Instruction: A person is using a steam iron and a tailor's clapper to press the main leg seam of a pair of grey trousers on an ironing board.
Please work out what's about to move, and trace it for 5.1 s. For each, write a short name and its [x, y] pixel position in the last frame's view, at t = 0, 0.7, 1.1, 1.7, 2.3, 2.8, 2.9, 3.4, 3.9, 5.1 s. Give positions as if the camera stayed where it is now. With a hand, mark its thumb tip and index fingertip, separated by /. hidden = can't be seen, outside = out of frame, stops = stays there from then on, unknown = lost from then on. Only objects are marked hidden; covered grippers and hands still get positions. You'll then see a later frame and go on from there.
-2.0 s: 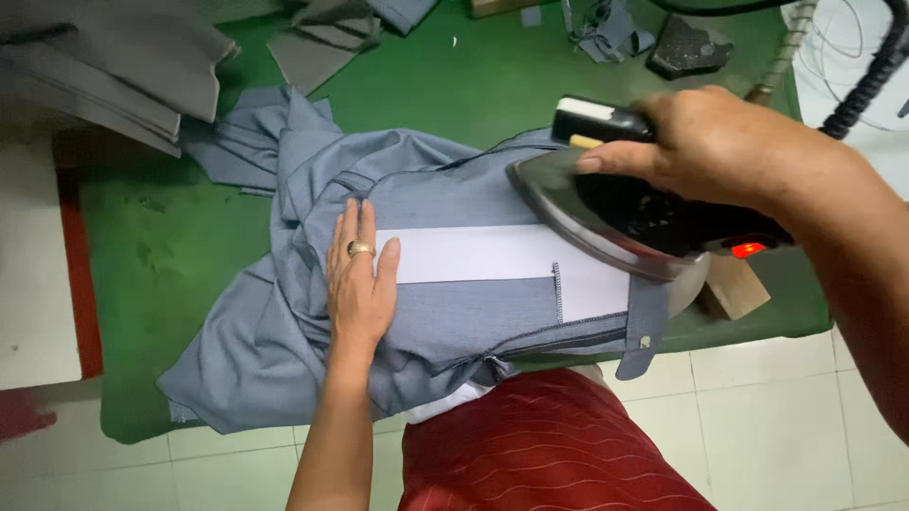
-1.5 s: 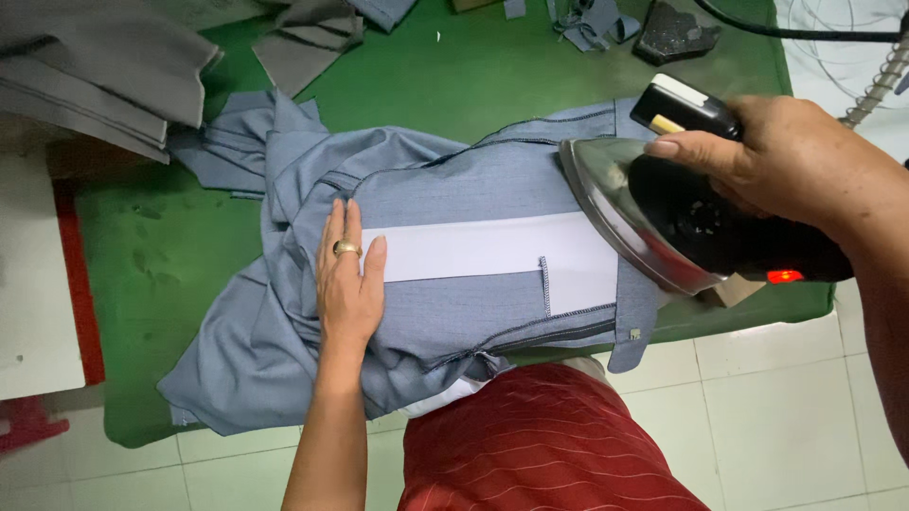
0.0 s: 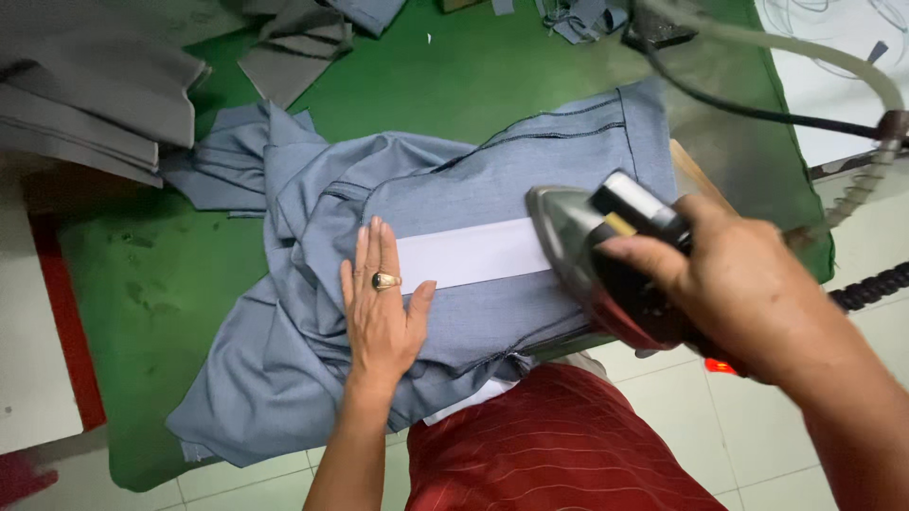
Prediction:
black steam iron: [639, 273] [728, 216] [754, 195] [725, 55] [717, 47] stops
blue-grey trousers: [405, 270] [413, 268] [423, 261] [421, 254] [434, 271] [356, 335] [340, 321] [231, 307] [202, 262] [386, 156]
left hand: [431, 291]/[387, 236] [428, 280]/[394, 232] [428, 279]/[398, 235] [577, 341]/[588, 319] [558, 341]/[570, 321] outside outside outside [334, 29]/[333, 53] [263, 362]/[264, 311]
right hand: [616, 250]/[664, 239] [721, 152]/[764, 191] [744, 143]/[788, 169] outside/[766, 26] [693, 70]/outside [582, 274]/[547, 205] [570, 248]/[544, 209] [613, 98]/[618, 91] [439, 473]/[399, 475] [565, 21]/[585, 42]

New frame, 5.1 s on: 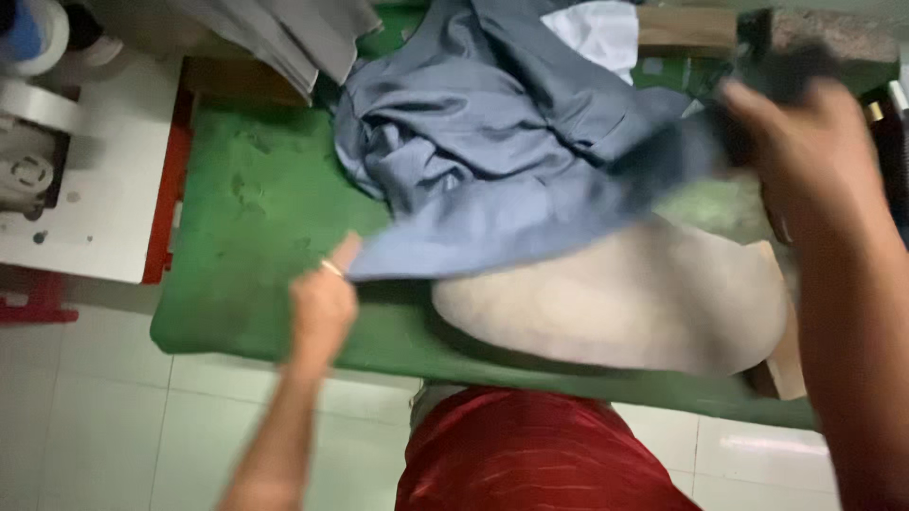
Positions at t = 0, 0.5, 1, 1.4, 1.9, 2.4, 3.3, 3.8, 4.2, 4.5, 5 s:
black steam iron: [881, 156] [881, 156] [881, 156] [881, 156] [881, 156] [881, 156] [881, 156] [894, 200] [750, 304] [659, 261] [562, 248]
blue-grey trousers: [511, 156] [338, 205] [563, 269] [551, 261] [562, 229] [568, 225] [614, 224] [579, 228] [516, 219] [519, 201] [513, 177]
right hand: [724, 101]/[734, 125] outside [738, 96]/[749, 108] [794, 218]/[788, 247] [782, 257]/[789, 271] [767, 321]/[735, 335] [818, 243]/[875, 193] [887, 150]/[896, 185] [684, 342]/[748, 315] [562, 285]/[625, 272] [479, 276]/[521, 252]

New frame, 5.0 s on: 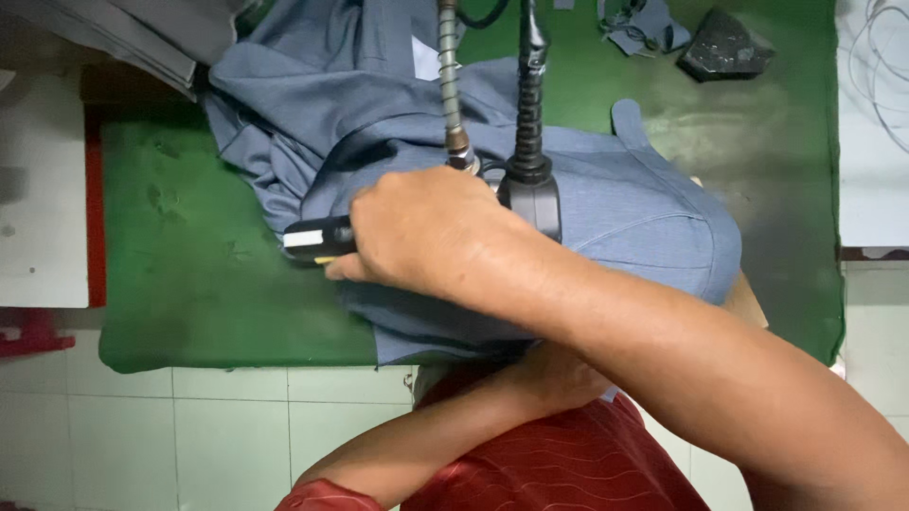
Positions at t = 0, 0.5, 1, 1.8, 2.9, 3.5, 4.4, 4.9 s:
black steam iron: [426, 234] [603, 247] [650, 241] [560, 209] [600, 343] [616, 247] [404, 242] [558, 231]
blue-grey trousers: [412, 156] [425, 194] [446, 191] [421, 194] [470, 193] [477, 157] [441, 159] [432, 181]
left hand: [629, 359]/[648, 322] [629, 377]/[652, 352] [623, 386]/[649, 366] [551, 361]/[603, 348] [601, 209]/[631, 196] [479, 184]/[479, 110] [292, 287]/[248, 248] [385, 279]/[344, 232]
right hand: [329, 278]/[390, 243] [532, 251]/[605, 221] [600, 254]/[664, 225] [460, 231]/[551, 199] [521, 356]/[605, 363] [543, 198]/[631, 224] [293, 253]/[358, 237] [462, 198]/[535, 200]

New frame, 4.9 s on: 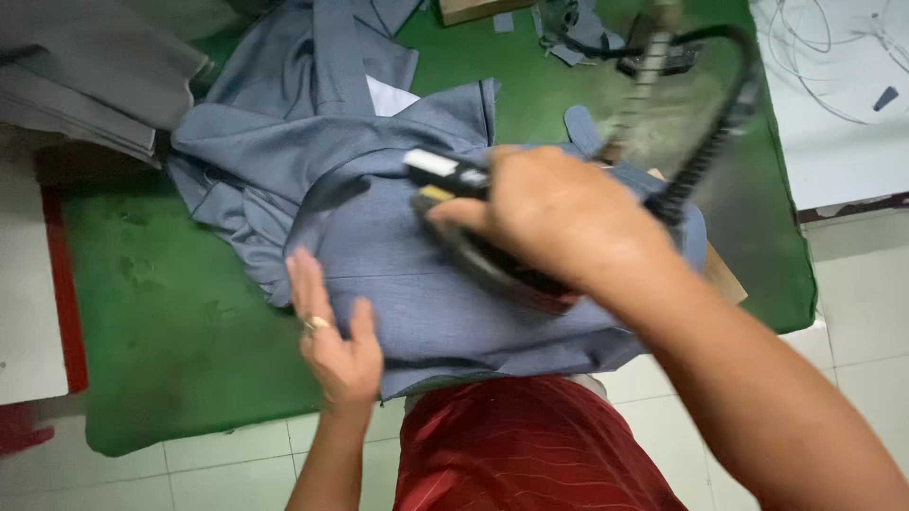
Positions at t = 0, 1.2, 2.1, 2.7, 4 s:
black steam iron: [525, 234] [623, 185] [688, 268] [697, 251] [688, 271]
blue-grey trousers: [398, 206] [432, 213] stops
left hand: [367, 309]/[320, 269] [578, 371]/[613, 342] [593, 400]/[598, 366] [598, 402]/[586, 369] [594, 403]/[575, 376]
right hand: [428, 218]/[498, 209] [555, 157]/[596, 134] [671, 318]/[722, 267] [681, 286]/[732, 249] [680, 312]/[722, 270]

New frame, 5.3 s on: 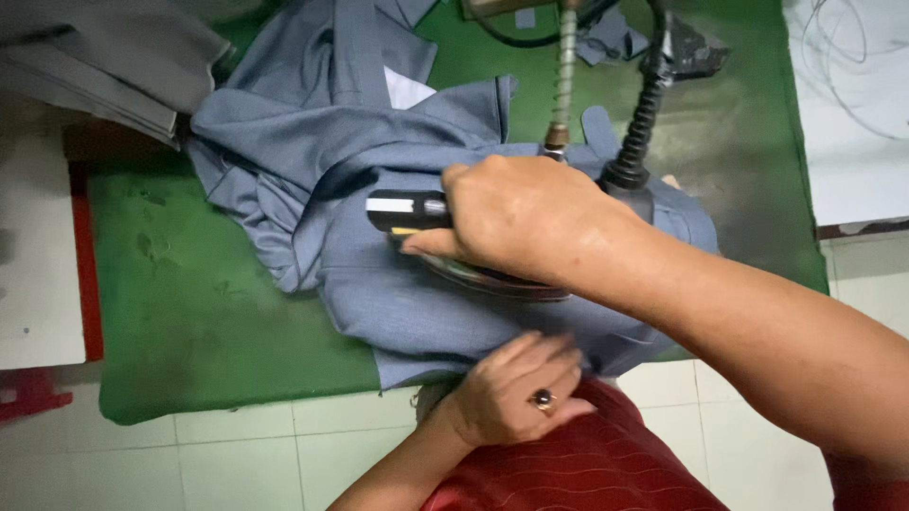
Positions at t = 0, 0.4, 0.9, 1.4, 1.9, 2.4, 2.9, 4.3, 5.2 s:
black steam iron: [511, 234] [576, 220] [607, 202] [599, 206] [511, 209] [475, 257] [556, 277] [541, 247] [422, 262]
blue-grey trousers: [412, 177] [416, 203] [419, 206] [417, 210] [395, 216] [400, 202] [432, 196] [410, 197] [391, 187]
left hand: [595, 412]/[578, 384] [564, 389]/[569, 355] [566, 392]/[565, 357] [568, 401]/[565, 360] [568, 403]/[564, 363] [560, 428]/[551, 391] [417, 229]/[439, 212] [420, 296]/[375, 226] [376, 323]/[340, 286]
right hand: [401, 254]/[477, 222] [489, 211]/[568, 193] [541, 165]/[617, 157] [529, 200]/[595, 185] [427, 235]/[495, 190] [376, 309]/[448, 249] [463, 318]/[536, 282] [452, 240]/[537, 233] [313, 265]/[399, 248]

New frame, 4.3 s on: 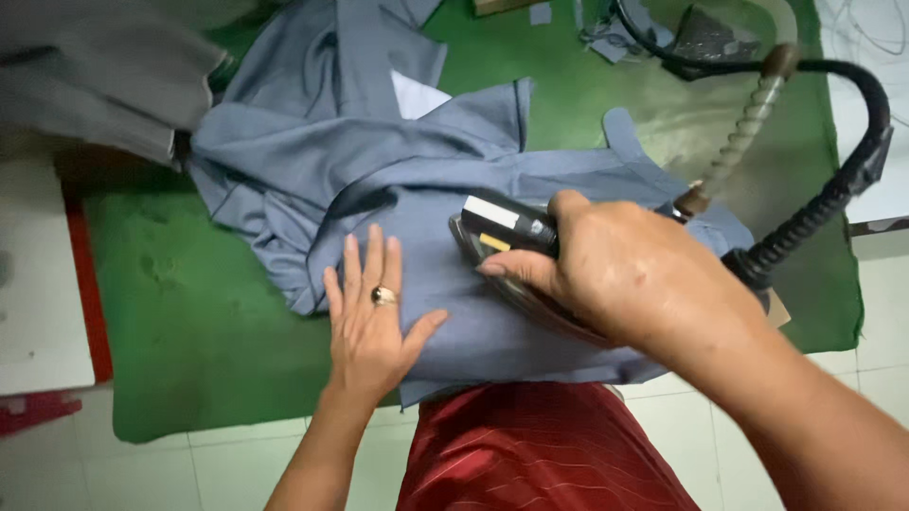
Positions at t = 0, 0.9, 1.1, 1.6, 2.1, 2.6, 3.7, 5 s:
black steam iron: [582, 277] [455, 296] [454, 306] [627, 258] [704, 233] [749, 284] [749, 307] [830, 308]
blue-grey trousers: [426, 210] [405, 200] [411, 209] [431, 238] [444, 232] [451, 234] [456, 235] [459, 227]
left hand: [444, 318]/[395, 247] [398, 347]/[359, 310] [381, 354]/[330, 324] [567, 405]/[598, 381] [586, 399]/[601, 375] [601, 407]/[610, 386] [454, 405]/[485, 427] [408, 318]/[355, 287]
right hand: [487, 272]/[575, 258] [339, 304]/[427, 278] [350, 330]/[429, 289] [558, 216]/[652, 218] [647, 172]/[716, 168] [727, 261]/[781, 242] [716, 372]/[773, 315] [828, 322]/[886, 326]

